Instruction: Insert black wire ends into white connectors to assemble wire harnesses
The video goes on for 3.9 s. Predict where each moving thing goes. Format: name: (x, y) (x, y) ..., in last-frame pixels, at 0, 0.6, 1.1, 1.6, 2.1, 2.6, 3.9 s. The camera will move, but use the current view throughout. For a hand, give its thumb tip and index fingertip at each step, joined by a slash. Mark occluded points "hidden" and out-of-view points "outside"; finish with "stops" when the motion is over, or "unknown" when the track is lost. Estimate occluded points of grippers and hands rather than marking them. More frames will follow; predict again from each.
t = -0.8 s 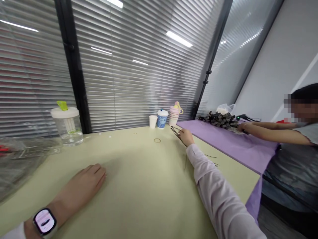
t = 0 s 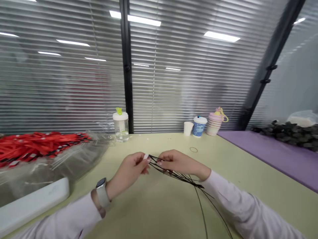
black wire bundle with white end: (186, 179) (163, 170) (163, 176) (171, 177) (160, 178) (163, 183) (168, 195)
left hand: (151, 159)/(148, 168) (135, 177)/(131, 184) (135, 181)/(132, 180) (138, 184)/(136, 179) (128, 176)/(128, 176) (122, 181)/(120, 183) (123, 179)/(128, 185)
right hand: (158, 165)/(162, 170) (175, 159)/(178, 163) (184, 179)/(177, 169) (150, 190)/(148, 188) (185, 175)/(186, 177) (202, 172)/(201, 173) (180, 193)/(173, 183)

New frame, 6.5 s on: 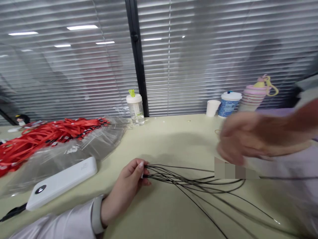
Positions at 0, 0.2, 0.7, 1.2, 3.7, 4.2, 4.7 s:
black wire bundle with white end: (196, 185) (194, 190) (204, 203) (191, 197) hidden (225, 206) (195, 166)
pile of white connectors: hidden hidden hidden hidden (202, 164) (203, 163) (181, 144)
left hand: (146, 163)/(148, 167) (148, 164)/(148, 169) (151, 170)/(152, 176) (152, 184)/(148, 199) unknown

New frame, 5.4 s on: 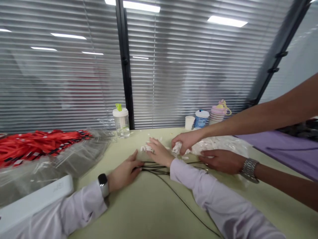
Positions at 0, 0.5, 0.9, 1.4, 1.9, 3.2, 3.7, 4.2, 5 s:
black wire bundle with white end: (164, 169) (169, 212) (172, 208) stops
pile of white connectors: (150, 146) (168, 155) (168, 155) (168, 155) (168, 155) (172, 159) (173, 159) stops
left hand: (141, 170)/(146, 168) (130, 217)/(136, 213) (149, 196)/(147, 156) (154, 182)/(149, 154) (148, 147)/(145, 137) (154, 164)/(154, 146) (152, 193)/(152, 155) (153, 187)/(148, 152) (176, 201)/(169, 157)
right hand: (146, 153)/(145, 145) (176, 177)/(174, 158) (186, 185)/(191, 160) (183, 187)/(191, 168) (183, 186)/(195, 159) unknown

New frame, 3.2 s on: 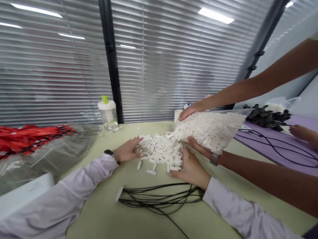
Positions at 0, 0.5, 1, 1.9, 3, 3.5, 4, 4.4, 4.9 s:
pile of white connectors: (160, 151) (161, 150) (161, 150) (164, 149) (151, 141) (152, 140) (151, 141) (150, 142) (147, 143)
left hand: (144, 156)/(144, 139) (141, 183)/(142, 148) (142, 177)/(137, 145) (164, 188)/(158, 148) (165, 172)/(161, 145) (154, 153)/(151, 137) (160, 174)/(169, 163) (144, 165)/(149, 160) (128, 203)/(119, 213)

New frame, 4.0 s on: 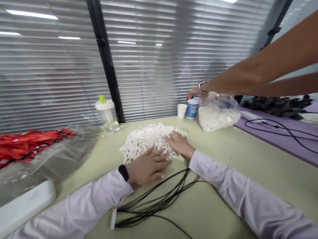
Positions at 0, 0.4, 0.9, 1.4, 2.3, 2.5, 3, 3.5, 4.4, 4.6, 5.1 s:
black wire bundle with white end: (159, 201) (159, 201) (165, 208) (177, 196) (178, 198) (185, 215) (174, 225) (176, 196) (171, 195) (157, 203) (157, 219)
single white connector: hidden hidden (114, 193) (114, 193) (114, 193) (114, 193) (117, 191) (133, 169) (126, 183) (126, 187) (129, 196)
left hand: (166, 177)/(174, 164) (147, 168)/(152, 162) (130, 212)/(121, 224) (136, 188)/(133, 194) (132, 213)/(131, 208) outside (141, 233)/(139, 238) (134, 189)/(132, 192) (133, 187)/(129, 197) (130, 191)/(131, 197) (133, 201)/(130, 212)

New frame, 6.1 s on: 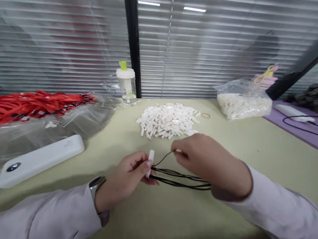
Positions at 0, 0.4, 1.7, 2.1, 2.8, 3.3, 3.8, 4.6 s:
black wire bundle with white end: (194, 183) (196, 181) (195, 189) (193, 191) (189, 192) (186, 195) (185, 203) (191, 183)
single white connector: (152, 155) (149, 156) (154, 161) (155, 164) (157, 166) (158, 168) (158, 177) (151, 161)
left hand: (154, 160)/(152, 169) (154, 161)/(150, 173) (157, 168)/(155, 179) (159, 170)/(156, 183) (161, 172)/(160, 184) (162, 176)/(160, 188) (163, 184)/(161, 198) (157, 167)/(157, 177)
right hand: (182, 150)/(182, 155) (232, 95)/(226, 87) (181, 159)/(171, 154) (180, 160)/(172, 160) (178, 164)/(174, 167) (176, 170)/(174, 175) (169, 172)/(168, 179) (184, 171)/(190, 182)

